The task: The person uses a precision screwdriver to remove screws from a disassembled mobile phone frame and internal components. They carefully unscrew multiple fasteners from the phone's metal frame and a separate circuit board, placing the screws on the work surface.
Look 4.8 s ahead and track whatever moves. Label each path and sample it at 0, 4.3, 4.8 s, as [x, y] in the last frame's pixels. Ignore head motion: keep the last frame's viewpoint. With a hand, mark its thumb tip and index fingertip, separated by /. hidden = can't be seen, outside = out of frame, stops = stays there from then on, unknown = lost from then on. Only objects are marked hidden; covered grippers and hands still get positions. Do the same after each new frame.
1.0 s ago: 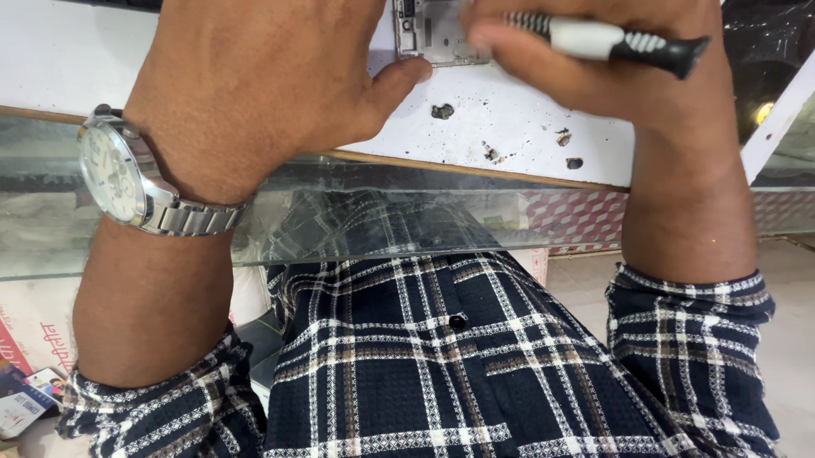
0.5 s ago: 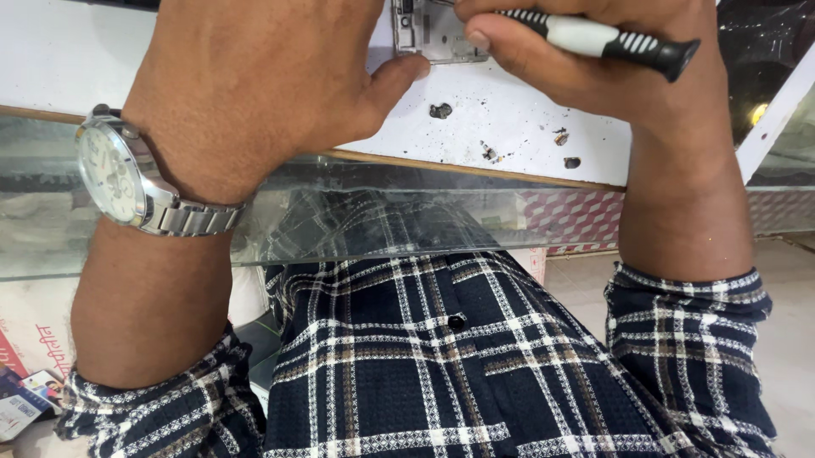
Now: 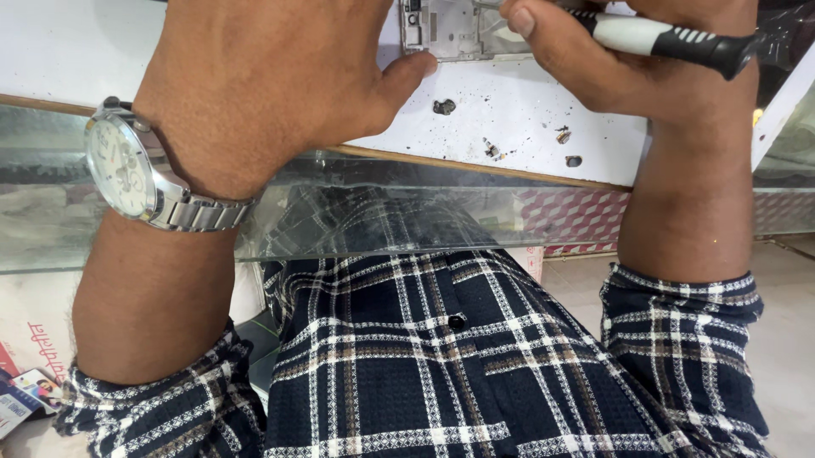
black and white precision screwdriver: [627, 33] [596, 54] [601, 41]
right hand: [525, 37]/[534, 26] [487, 51]/[491, 55] [493, 62]/[495, 70]

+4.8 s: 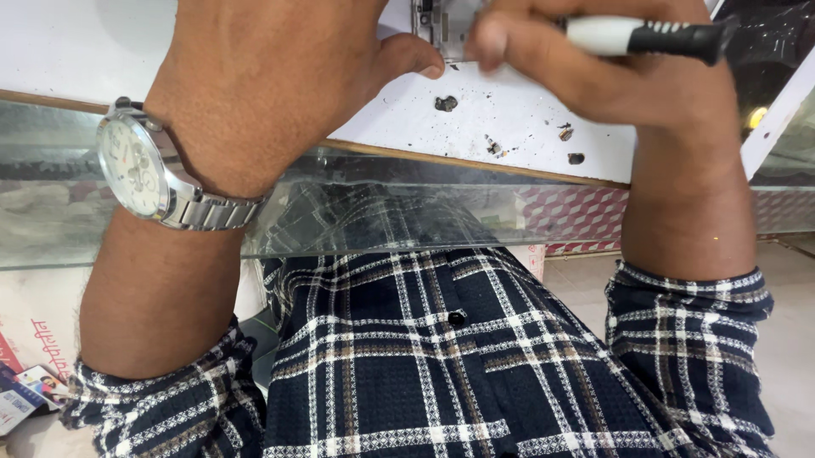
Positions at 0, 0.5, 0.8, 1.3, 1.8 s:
black and white precision screwdriver: [599, 34] [633, 26] [632, 27] [579, 40] [583, 31]
right hand: [490, 57]/[492, 65] [540, 30]/[531, 26] [531, 29]/[533, 27] [475, 31]/[487, 33] [485, 42]/[487, 56]

